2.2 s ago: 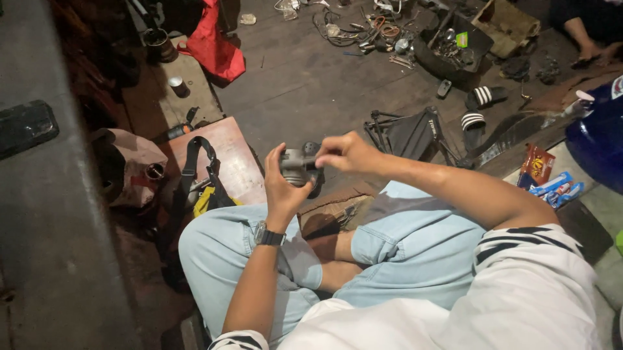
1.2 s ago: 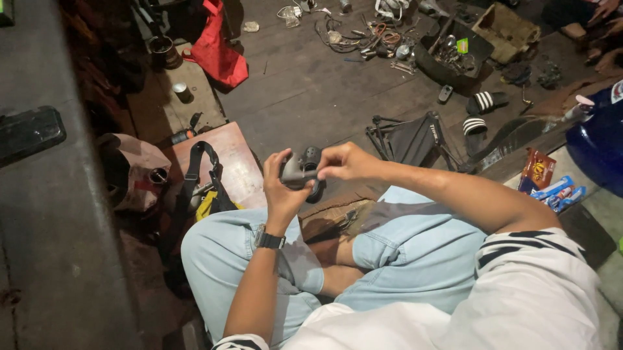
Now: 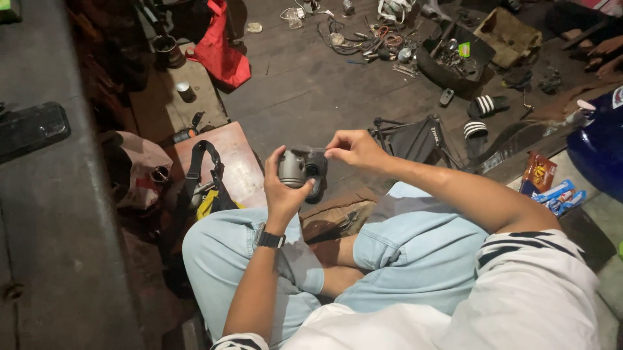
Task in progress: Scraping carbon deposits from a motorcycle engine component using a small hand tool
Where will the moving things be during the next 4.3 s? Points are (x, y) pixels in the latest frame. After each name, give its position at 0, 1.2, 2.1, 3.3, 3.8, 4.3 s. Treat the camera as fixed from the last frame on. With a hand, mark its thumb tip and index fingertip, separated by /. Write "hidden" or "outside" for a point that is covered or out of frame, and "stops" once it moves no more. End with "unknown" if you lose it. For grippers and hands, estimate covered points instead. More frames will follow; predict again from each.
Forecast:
grey metal piston: (292, 170) (291, 169) (292, 171) (287, 172) (272, 180) (257, 184)
small blue-handled brush: (321, 151) (317, 169) (318, 158) (314, 155) (301, 180) (299, 187)
left hand: (312, 182)/(284, 146) (312, 182)/(283, 147) (312, 181)/(283, 147) (307, 180)/(278, 147) (296, 180)/(258, 164) (286, 181)/(239, 172)
right hand: (328, 155)/(329, 152) (320, 173)/(325, 171) (323, 162)/(327, 160) (321, 158)/(323, 156) (311, 181)/(310, 178) (308, 190)/(307, 185)

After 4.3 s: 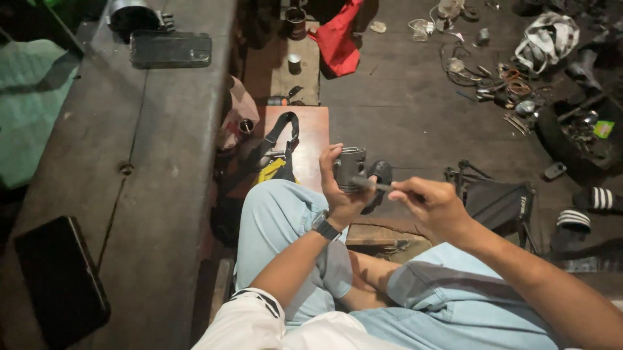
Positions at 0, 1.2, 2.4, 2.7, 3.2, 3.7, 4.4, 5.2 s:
grey metal piston: (350, 167) (365, 174) (378, 165) (384, 168) (384, 170) (382, 169) (379, 167) (379, 177)
small blue-handled brush: (386, 188) (397, 180) (412, 182) (410, 188) (425, 177) (422, 171) (408, 179) (411, 170)
left hand: (379, 176)/(341, 148) (385, 183)/(359, 150) (395, 182)/(379, 139) (404, 181)/(383, 142) (400, 182)/(383, 144) (397, 183)/(381, 142) (397, 180)/(379, 140) (394, 188)/(386, 149)
right hand: (394, 195)/(395, 190) (409, 187)/(409, 189) (418, 186)/(427, 187) (415, 192)/(426, 193) (428, 181)/(437, 180) (427, 176)/(435, 176) (415, 185)/(419, 182) (417, 177)/(421, 176)

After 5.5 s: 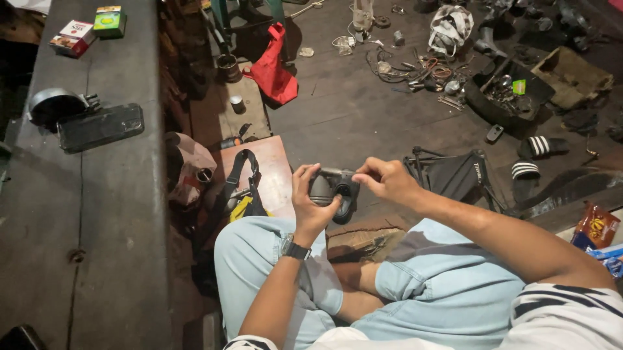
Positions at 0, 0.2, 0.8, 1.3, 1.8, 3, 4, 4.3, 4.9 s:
grey metal piston: (321, 190) (323, 188) (317, 185) (315, 182) (321, 186) (333, 187) stops
small blue-handled brush: (349, 174) (346, 183) (348, 171) (346, 177) (346, 189) (365, 167) (354, 176) (357, 181) (363, 164)
left hand: (340, 196)/(319, 164) (340, 197)/(319, 162) (336, 194)/(312, 159) (336, 193)/(296, 155) (333, 200)/(314, 161) (338, 204)/(333, 163) (339, 203)/(327, 159) (339, 203)/(323, 159) (341, 203)/(319, 156)
right hand: (357, 179)/(359, 178) (353, 189)/(356, 188) (354, 177)/(357, 174) (351, 182)/(354, 178) (351, 193)/(354, 191) (368, 164)/(368, 164) (357, 177)/(359, 172) (360, 181)/(361, 176) (368, 167)/(369, 163)

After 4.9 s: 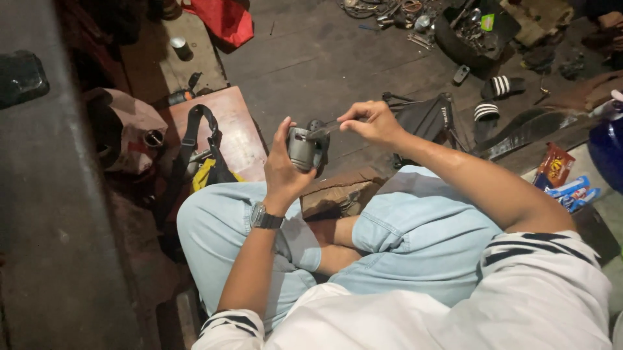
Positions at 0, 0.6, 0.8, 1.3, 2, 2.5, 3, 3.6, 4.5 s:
small blue-handled brush: (334, 124) (332, 131) (332, 137) (330, 127) (336, 131) (333, 147) (330, 145) (339, 136) (334, 144)
left hand: (313, 169)/(286, 118) (320, 161)/(292, 120) (321, 161)/(294, 122) (323, 165)/(297, 123) (323, 171)/(303, 125) (327, 169)/(303, 128) (326, 169)/(306, 129) (325, 168)/(302, 127) (324, 167)/(300, 128)
right hand: (340, 128)/(341, 124) (336, 137)/(337, 130) (335, 143)/(337, 135) (336, 128)/(338, 124) (340, 133)/(341, 128) (336, 150)/(336, 145) (331, 147)/(332, 143) (344, 136)/(344, 132) (337, 146)/(337, 142)

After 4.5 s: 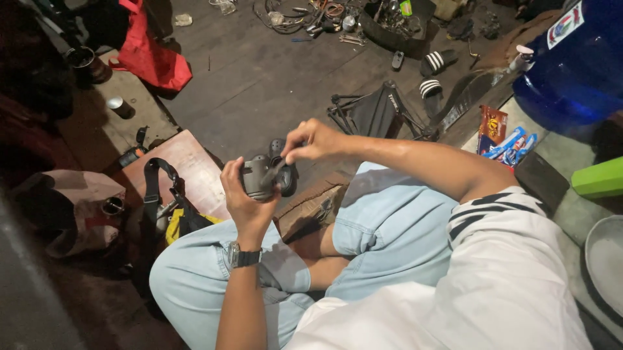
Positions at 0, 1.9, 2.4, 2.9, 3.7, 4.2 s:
grey metal piston: (257, 180) (279, 163) (274, 161) (271, 158) (257, 169) (247, 178)
small blue-handled brush: (282, 162) (292, 154) (291, 149) (288, 148) (276, 129) (273, 151)
left hand: (279, 187)/(241, 157) (174, 303)/(189, 300) unknown
right hand: (286, 164)/(285, 159) (285, 156)/(281, 158) (274, 155)/(281, 153) (272, 153)/(278, 149) (287, 131)/(272, 129) (286, 157)/(272, 149)

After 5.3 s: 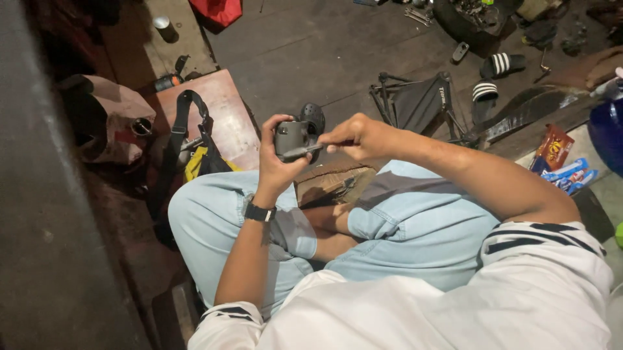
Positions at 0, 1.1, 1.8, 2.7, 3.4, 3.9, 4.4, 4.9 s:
small blue-handled brush: (318, 147) (323, 119) (319, 131) (316, 134) (320, 133) (318, 136) (326, 119) (319, 130)
right hand: (330, 152)/(318, 144) (333, 125)/(323, 115) (332, 140)/(319, 128) (333, 138)/(318, 133) (332, 140)/(322, 134) (331, 140)/(321, 136) (337, 122)/(328, 117) (331, 135)/(321, 132)

